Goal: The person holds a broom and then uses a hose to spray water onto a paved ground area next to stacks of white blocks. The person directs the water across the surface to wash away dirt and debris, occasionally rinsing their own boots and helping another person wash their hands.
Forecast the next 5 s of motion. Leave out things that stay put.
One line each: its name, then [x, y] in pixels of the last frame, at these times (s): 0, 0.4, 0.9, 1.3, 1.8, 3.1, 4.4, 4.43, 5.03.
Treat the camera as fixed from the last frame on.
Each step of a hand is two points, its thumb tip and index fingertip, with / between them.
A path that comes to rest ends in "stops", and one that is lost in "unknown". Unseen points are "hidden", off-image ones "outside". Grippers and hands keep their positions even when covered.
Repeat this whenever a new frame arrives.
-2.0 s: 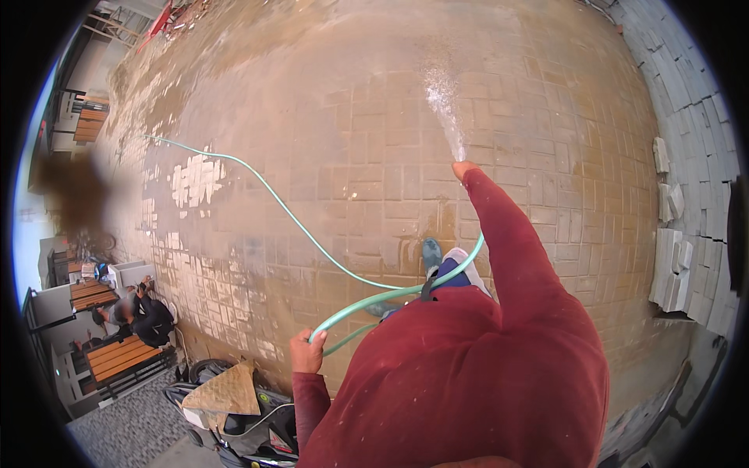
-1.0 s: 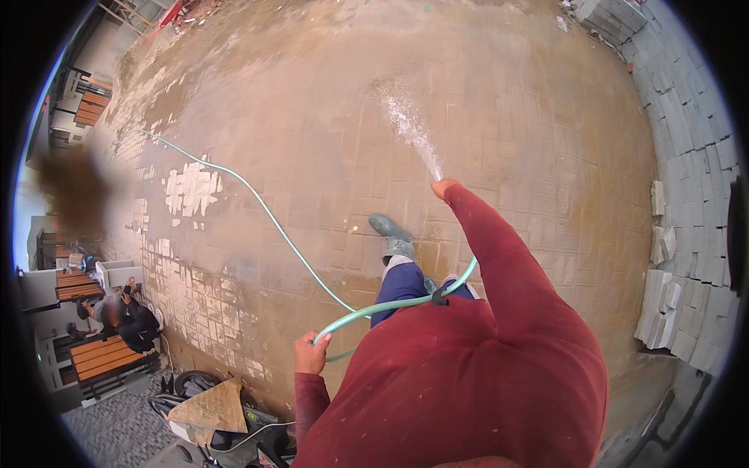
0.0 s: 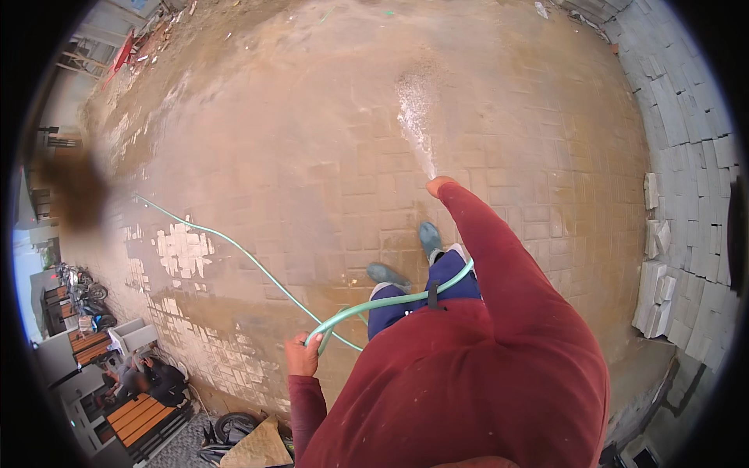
left hand: [320, 336]/[315, 349] [339, 339]/[337, 356] [351, 392]/[358, 406] [343, 464]/outside outside [289, 467]/outside [274, 447]/[279, 455] [272, 445]/[277, 453] [244, 391]/[247, 401]
right hand: [430, 184]/[435, 185] [434, 152]/[438, 156] [421, 204]/[425, 210] [388, 301]/[393, 308] [368, 375]/[373, 371] [344, 354]/[350, 351] [335, 312]/[342, 309] [336, 308]/[343, 304] [335, 217]/[343, 218]

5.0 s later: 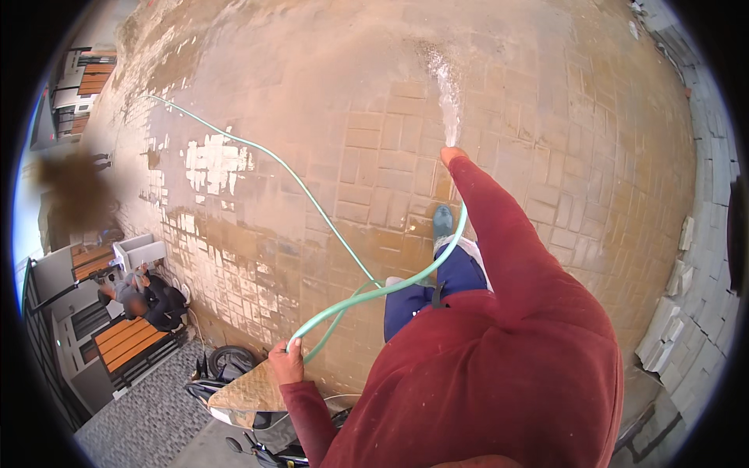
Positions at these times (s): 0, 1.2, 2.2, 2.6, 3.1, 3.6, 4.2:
left hand: [297, 339]/[297, 353] [294, 347]/[296, 360] [296, 333]/[296, 348] [292, 319]/[289, 336] [296, 321]/[294, 335] [297, 337]/[298, 349] [298, 326]/[299, 341]
right hand: [443, 151]/[446, 155] [384, 165]/[392, 168] [402, 140]/[409, 142] [410, 144]/[417, 149] [413, 121]/[418, 125] [393, 170]/[401, 173] [400, 134]/[406, 138]

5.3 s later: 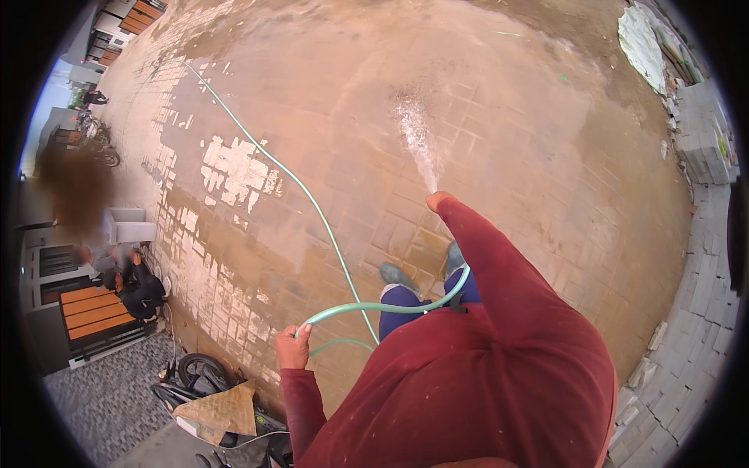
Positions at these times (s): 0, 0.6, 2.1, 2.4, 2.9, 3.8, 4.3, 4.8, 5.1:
left hand: [308, 325]/[303, 341] [369, 332]/[363, 350] [434, 275]/[417, 285] [424, 275]/[410, 286] [443, 267]/[429, 278] [476, 113]/[464, 125] [520, 71]/[510, 81] [573, 147]/[575, 165] [596, 185]/[595, 203]
right hand: [430, 198]/[434, 198] [452, 155]/[454, 156] [528, 197]/[529, 201] [529, 185]/[528, 192] [546, 200]/[540, 207] [562, 138]/[561, 143] [570, 128]/[568, 135] [585, 146]/[582, 153] [605, 169]/[603, 174]

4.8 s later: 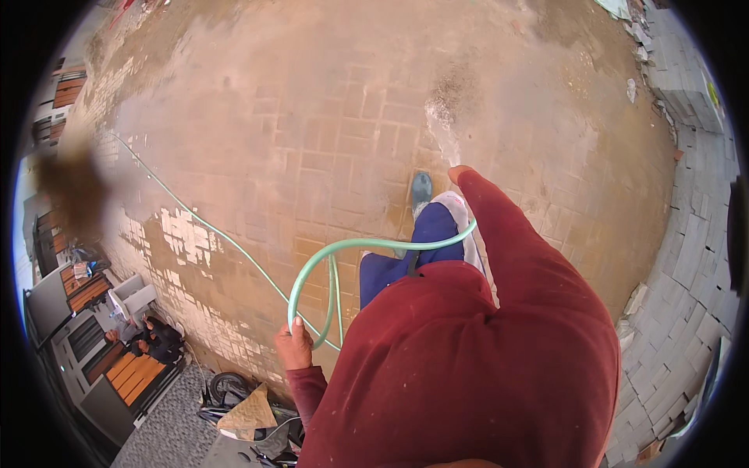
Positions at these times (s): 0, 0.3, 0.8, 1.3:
left hand: [296, 317]/[302, 332] [336, 340]/[340, 351] [406, 422]/[410, 425] outside
right hand: [451, 170]/[453, 174] [492, 187]/[492, 191] [526, 220]/[527, 227] [433, 402]/[434, 404]

